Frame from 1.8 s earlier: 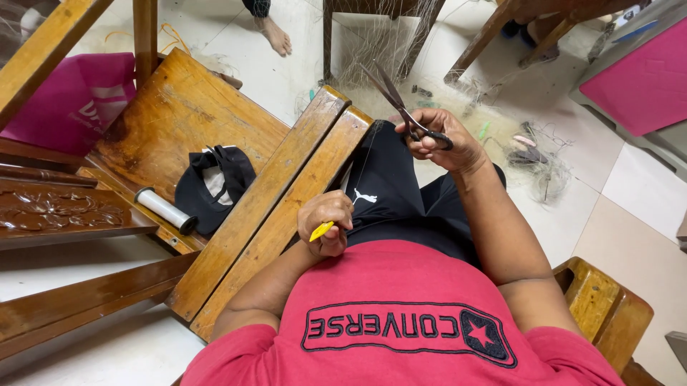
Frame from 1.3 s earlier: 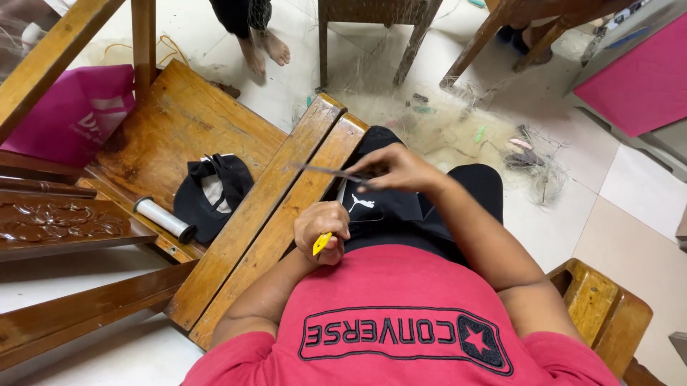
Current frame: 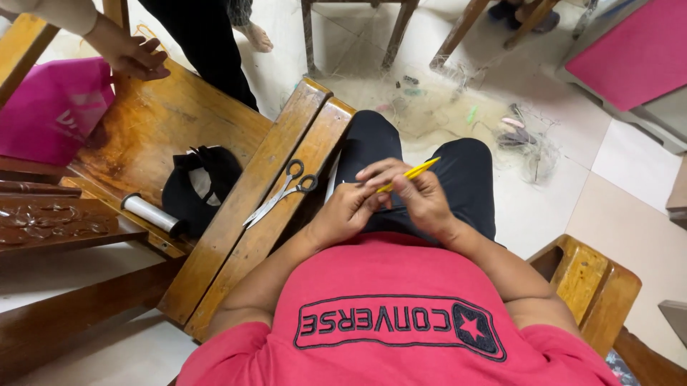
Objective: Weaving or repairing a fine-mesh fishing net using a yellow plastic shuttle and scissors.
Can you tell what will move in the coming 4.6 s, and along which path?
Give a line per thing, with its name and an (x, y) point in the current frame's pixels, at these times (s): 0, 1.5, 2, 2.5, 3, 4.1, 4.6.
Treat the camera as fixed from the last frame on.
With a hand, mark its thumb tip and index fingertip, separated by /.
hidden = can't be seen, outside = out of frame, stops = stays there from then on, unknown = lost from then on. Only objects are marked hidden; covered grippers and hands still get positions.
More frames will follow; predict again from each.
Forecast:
yellow plastic netting shuttle: (406, 176) (510, 68) (484, 91) (470, 103) (476, 106) outside outside
fine-mesh fishing net: (419, 109) (419, 109) (419, 109) (412, 66) (433, 27) (411, 25) (415, 24)
left hand: (383, 192)/(385, 204) (392, 45)/(402, 55) outside (449, 13)/outside (505, 5)/outside (434, 34)/outside (427, 16)/outside
right hand: (397, 177)/(370, 183) (483, 64)/(484, 59) (478, 90)/(481, 91) (465, 104)/(470, 103) (469, 110)/(472, 109) outside outside

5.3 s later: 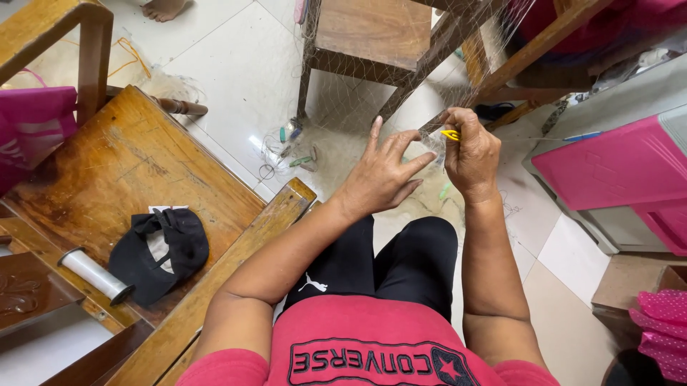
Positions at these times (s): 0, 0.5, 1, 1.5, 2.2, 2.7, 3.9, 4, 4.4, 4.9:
black-handled metal scissors: (216, 329) (216, 329) (216, 329) (216, 329) (216, 329) (216, 329) (216, 329) (216, 329) (236, 316) (239, 305)
yellow plastic netting shuttle: (452, 135) (465, 131) (470, 134) (461, 130) (457, 133) (457, 127) (293, 240) (291, 261) (281, 274) (292, 269)
fine-mesh fishing net: (408, 118) (406, 110) (412, 109) (403, 111) (404, 110) (401, 113) (358, 125) stops
left hand: (419, 182)/(432, 156) (427, 180)/(442, 141) (379, 69)/(377, 48) (373, 64)/(373, 48) (381, 64)/(381, 57) (368, 62)/(374, 51) (343, 68)/(344, 64) stops
right hand: (449, 124)/(450, 129) (463, 120)/(461, 124) (466, 122)/(464, 122) (458, 118)/(456, 119) (455, 120)/(453, 123) (454, 115)/(453, 117) (293, 239)/(283, 224) (271, 270)/(263, 252) (257, 288)/(247, 278) (267, 288)/(278, 268)

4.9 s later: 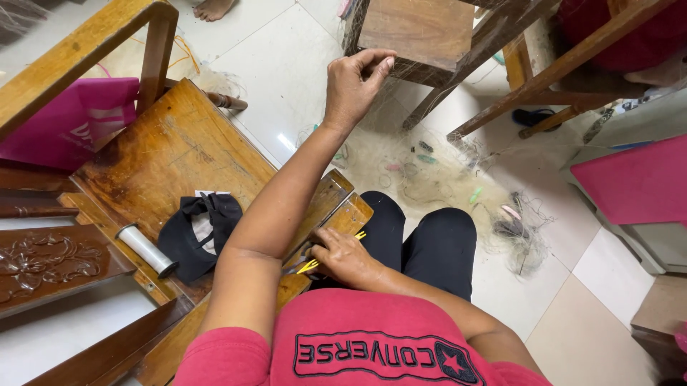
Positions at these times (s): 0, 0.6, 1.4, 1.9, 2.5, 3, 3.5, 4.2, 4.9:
black-handled metal scissors: (298, 267) (327, 238) (420, 120) (422, 102) (424, 99) (446, 99) (448, 94) (447, 98) (311, 243)
yellow plastic netting shuttle: (327, 254) (354, 243) (447, 149) (445, 131) (446, 128) (457, 146) (468, 117) (475, 127) (344, 233)
left hand: (393, 61)/(397, 58) (394, 56)/(399, 55) (378, 61)/(409, 57) (383, 65)/(410, 64) (383, 63)/(414, 61) (382, 70)/(403, 64) (395, 71)/(414, 61) (394, 67)/(415, 57) (379, 60)/(401, 52)
right hand: (304, 270)/(315, 252) (343, 247)/(345, 233) (411, 151)/(436, 151) (409, 128)/(434, 133) (420, 129)/(433, 131) (444, 127)/(447, 140) (442, 117)/(454, 134) (443, 133)/(454, 145) (336, 235)/(334, 228)

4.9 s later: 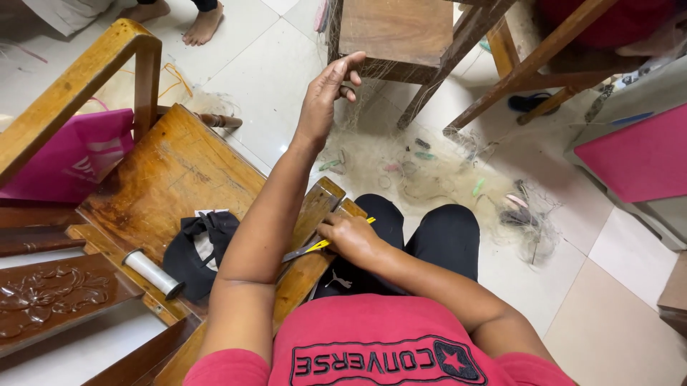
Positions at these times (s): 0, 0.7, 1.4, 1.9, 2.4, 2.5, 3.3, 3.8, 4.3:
black-handled metal scissors: (305, 249) (328, 245) (328, 245) (328, 245) (328, 245) (328, 245) (328, 245) (328, 245) hidden
yellow plastic netting shuttle: (337, 236) (446, 123) (479, 58) (584, 74) (484, 93) (449, 99) (437, 61) (455, 91) (456, 99)
fine-mesh fishing net: (384, 118) (390, 127) (409, 137) (410, 133) (409, 128) (403, 127) (396, 112) (404, 110) (417, 112)
left hand: (342, 63)/(364, 54) (363, 77)/(374, 59) (412, 110)/(412, 103) (398, 98)/(398, 94) (392, 97)/(392, 91) (393, 98)/(394, 91) (381, 97)/(381, 93) (380, 77)/(382, 66) (413, 84)/(416, 70)
right hand: (329, 238)/(326, 231) (457, 108)/(409, 115) (555, 14)/(499, 25) (634, 50)/(562, 38) (446, 83)/(441, 78) (410, 101)/(413, 86) (413, 48)/(419, 55) (441, 70)/(442, 78) (446, 77)/(444, 80)

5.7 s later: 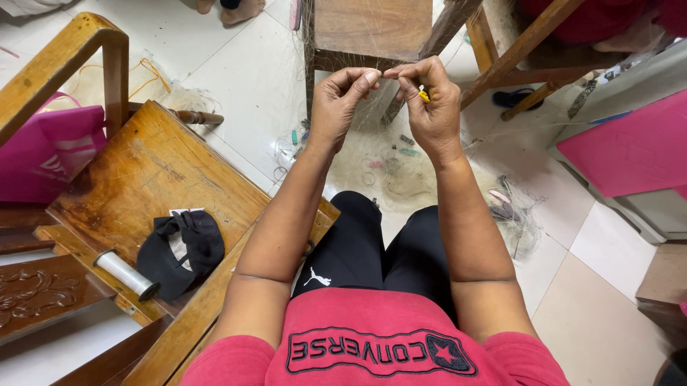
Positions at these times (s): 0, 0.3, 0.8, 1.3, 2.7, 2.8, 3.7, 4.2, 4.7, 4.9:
yellow plastic netting shuttle: (424, 95) (413, 99) (417, 101) (431, 83) (370, 52) (372, 56) (359, 128) (407, 144) (379, 168) (368, 163)
left hand: (375, 76)/(380, 74) (364, 69)/(384, 73) (378, 76)/(380, 75) (369, 69)/(371, 76) (365, 69)/(363, 70) (364, 69)/(363, 69) (361, 70)/(366, 68) (358, 73)/(363, 68) (361, 77)/(366, 71) (369, 79)/(372, 72)
right hand: (401, 75)/(405, 82) (408, 86)/(394, 80) (401, 77)/(402, 84) (400, 68)/(402, 67) (380, 36)/(376, 39) (377, 46)/(373, 46) (357, 167)/(357, 170) (411, 123)/(408, 116) (359, 160)/(351, 151) (347, 153)/(340, 142)

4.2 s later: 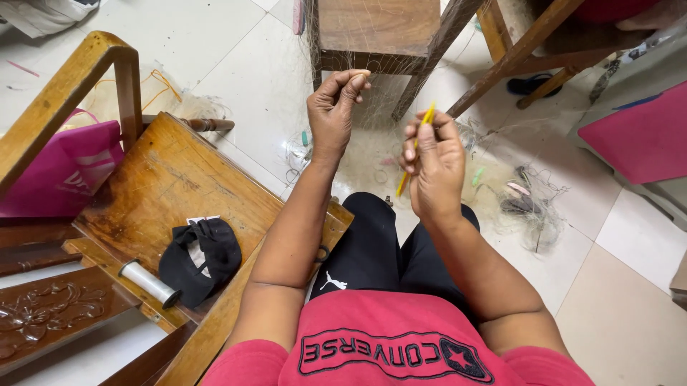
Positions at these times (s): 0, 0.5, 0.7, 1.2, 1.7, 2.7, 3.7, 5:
yellow plastic netting shuttle: (415, 150) (387, 175) (376, 172) (385, 131) (419, 67) (467, 151) (385, 153) (418, 70)
fine-mesh fishing net: (382, 109) (384, 111) (387, 109) (388, 78) (377, 107) (381, 114) (390, 111) (378, 117)
left hand: (361, 78)/(367, 72) (365, 83)/(370, 76) (373, 84)/(376, 77) (373, 83)/(374, 76) (366, 82)/(372, 79) (372, 80)/(376, 77) (376, 97)/(375, 93) (360, 98)/(368, 97)
right hand: (418, 128)/(416, 121) (367, 168)/(358, 159) (354, 162)/(346, 152) (373, 146)/(358, 93) (389, 49)/(396, 26) (481, 140)/(465, 136) (374, 159)/(364, 140) (384, 77)/(382, 77)

